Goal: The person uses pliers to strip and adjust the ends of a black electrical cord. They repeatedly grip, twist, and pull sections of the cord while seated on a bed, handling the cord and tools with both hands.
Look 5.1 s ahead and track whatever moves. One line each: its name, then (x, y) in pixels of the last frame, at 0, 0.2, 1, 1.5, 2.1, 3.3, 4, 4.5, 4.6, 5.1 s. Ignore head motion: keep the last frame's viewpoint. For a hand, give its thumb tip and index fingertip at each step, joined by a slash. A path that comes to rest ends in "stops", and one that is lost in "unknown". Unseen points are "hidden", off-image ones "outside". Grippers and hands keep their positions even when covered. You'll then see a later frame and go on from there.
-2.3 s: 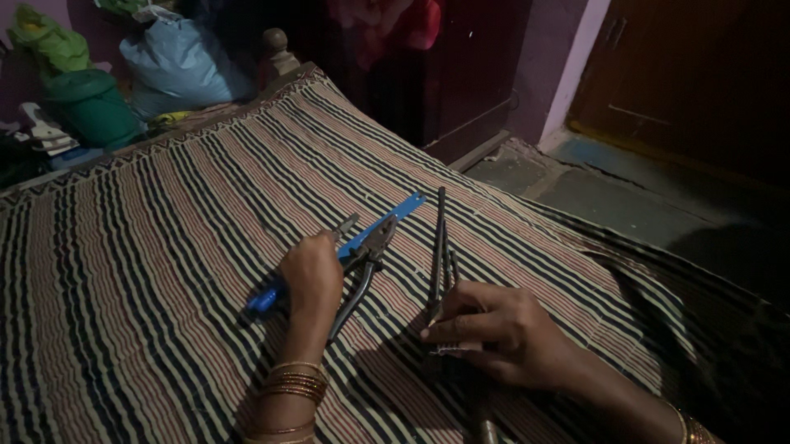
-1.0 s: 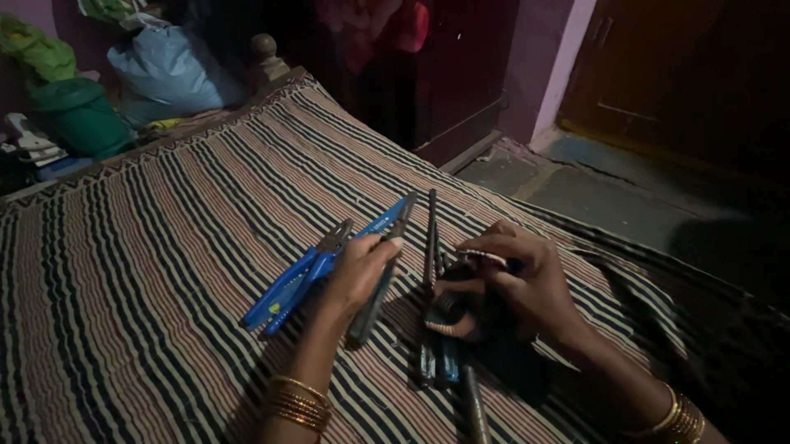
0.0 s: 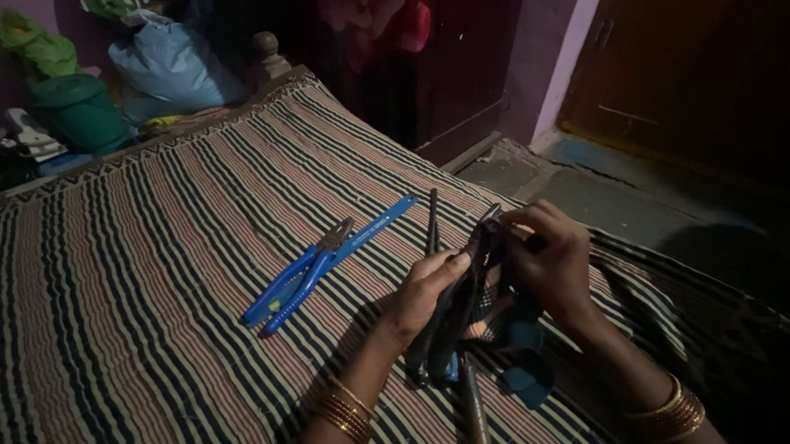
black-handled pliers: (459, 284) (458, 287) (451, 286) (453, 292) stops
dark teal patterned cloth: (509, 327) (513, 339) (512, 336) (510, 325) (510, 317) (482, 366) (502, 368) (484, 376) (498, 379) (483, 383)
left hand: (464, 255)/(479, 271) (460, 256)/(480, 270) (448, 251)/(469, 270) (459, 254)/(473, 279) (455, 259)/(462, 288) (451, 257)/(456, 282) (451, 253)/(466, 274) (454, 253)/(455, 285) stops
right hand: (506, 234)/(505, 218) (487, 251)/(476, 241) (479, 271)/(473, 255) (494, 242)/(490, 230) (503, 245)/(497, 222) (472, 359)/(453, 343) (461, 344)/(456, 309) (470, 368)/(448, 357) (469, 346)/(457, 334) (465, 358)/(456, 349)

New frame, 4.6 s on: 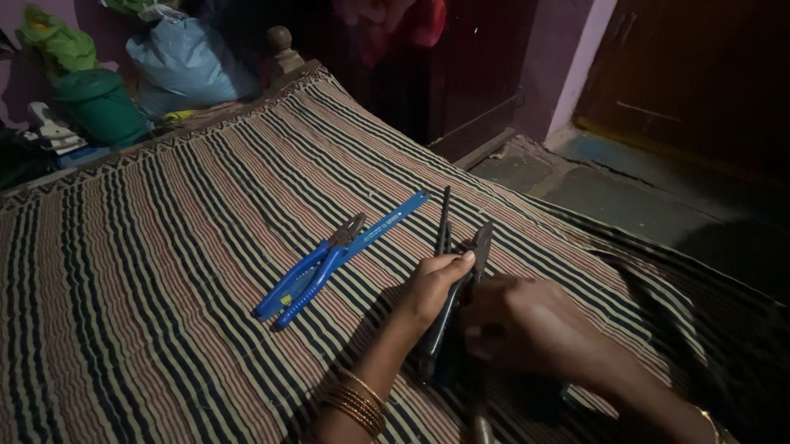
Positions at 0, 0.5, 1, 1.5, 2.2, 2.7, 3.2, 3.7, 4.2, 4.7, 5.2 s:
dark teal patterned cloth: (512, 380) (497, 383) (510, 375) (495, 383) (489, 372) (497, 373) (496, 381) (504, 375) (503, 392) (511, 378) (503, 384)
right hand: (483, 346)/(470, 334) (479, 358)/(470, 348) (470, 345)/(459, 307) (476, 361)/(458, 351) (453, 328)/(458, 314) (467, 339)/(453, 312) (459, 363)/(448, 348) (470, 335)/(455, 306) (449, 373)/(434, 358) (467, 337)/(451, 305) (458, 351)/(443, 329)

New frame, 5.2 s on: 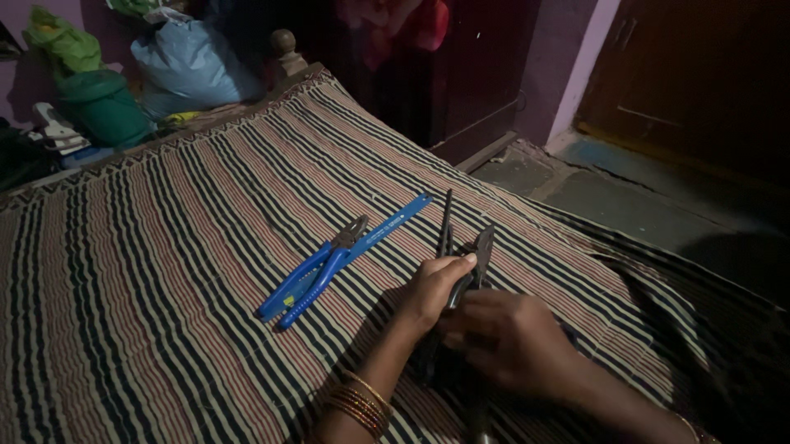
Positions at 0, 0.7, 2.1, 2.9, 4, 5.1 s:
black-handled pliers: (464, 285) (455, 296) (461, 301) stops
dark teal patterned cloth: (506, 385) (518, 359) (525, 348) (527, 347) (529, 335) (527, 334)
left hand: (470, 254)/(473, 281) (467, 250)/(477, 284) (474, 284)/(482, 274) (477, 287)/(482, 284) stops
right hand: (462, 351)/(446, 329) (480, 291)/(466, 270) (495, 279)/(479, 253) (493, 278)/(477, 256) (512, 257)/(501, 243) (517, 255)/(509, 229)

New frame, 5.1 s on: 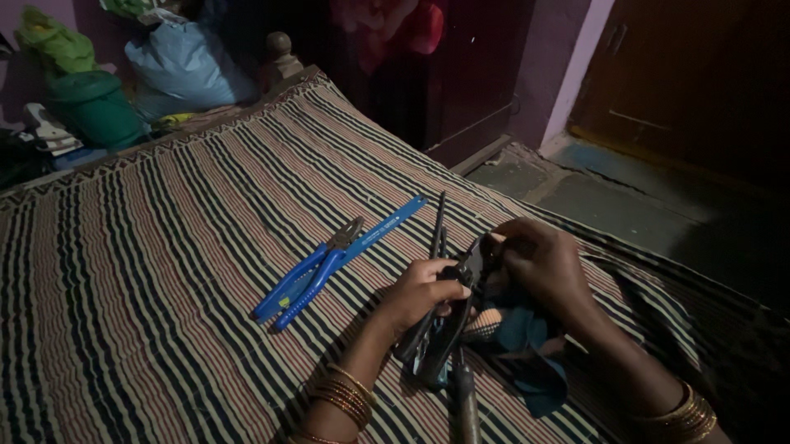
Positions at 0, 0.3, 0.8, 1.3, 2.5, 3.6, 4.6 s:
black-handled pliers: (453, 306) (450, 301) (450, 302) (450, 302) (450, 307) (443, 289) (437, 282)
dark teal patterned cloth: (516, 333) (520, 351) (519, 347) (517, 339) (516, 340) (515, 371) (519, 379)
left hand: (464, 291)/(467, 290) (461, 285)/(456, 264) (457, 288)/(467, 278) (458, 288)/(473, 276) (458, 292)/(469, 277) (454, 271)/(460, 270) (437, 257)/(447, 259)
right hand: (505, 254)/(498, 230) (482, 282)/(473, 268) (482, 279)/(474, 268) (495, 264)/(487, 245) (496, 261)/(490, 239) (478, 328)/(448, 300) (476, 347)/(446, 320)

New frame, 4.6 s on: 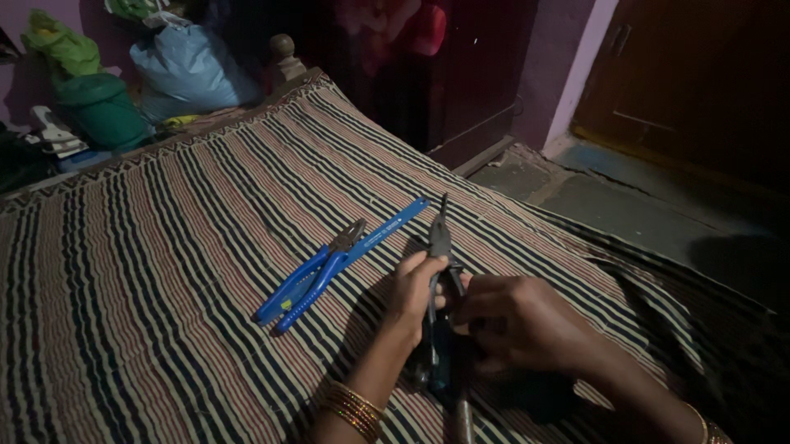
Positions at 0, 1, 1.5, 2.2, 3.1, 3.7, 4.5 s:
black-handled pliers: (442, 284) (457, 265) (425, 250) (470, 269) (447, 265) (394, 245) (447, 267)
dark teal patterned cloth: (525, 382) (520, 352) (519, 364) (526, 351) (516, 357) (520, 347) (518, 358)
left hand: (442, 258)/(453, 261) (450, 239)/(463, 234) (412, 227)/(423, 213) (462, 253)/(488, 242) (467, 248)/(449, 235) (396, 215)/(401, 202) (455, 241)/(455, 218)
right hand: (482, 350)/(451, 322) (476, 284)/(477, 266) (465, 309)/(465, 300) (489, 283)/(479, 277) (468, 313)/(464, 296) (483, 274)/(484, 280) (469, 311)/(461, 298)

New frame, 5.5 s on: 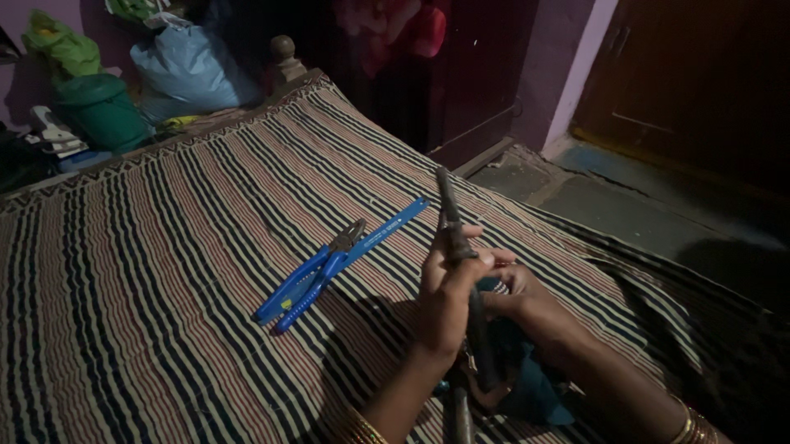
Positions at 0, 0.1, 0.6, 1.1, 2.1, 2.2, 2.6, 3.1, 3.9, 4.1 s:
black-handled pliers: (465, 269) (457, 271) (414, 255) (470, 268) (459, 265) (458, 265) (443, 253) (429, 248) (466, 262) (471, 264)
left hand: (482, 258)/(482, 230) (469, 252)/(471, 232) (414, 229)/(417, 211) (488, 262)/(486, 234) (477, 242)/(480, 234) (474, 239)/(479, 233) (445, 226)/(449, 216) (431, 220)/(437, 209) (475, 242)/(484, 232) (483, 246)/(491, 237)
right hand: (474, 305)/(471, 300) (473, 307)/(469, 299) (461, 323)/(450, 309) (470, 309)/(463, 299) (472, 291)/(465, 278) (471, 289)/(466, 283) (471, 298)/(467, 302) (466, 315)/(463, 316) (486, 287)/(476, 285) (493, 280)/(483, 276)

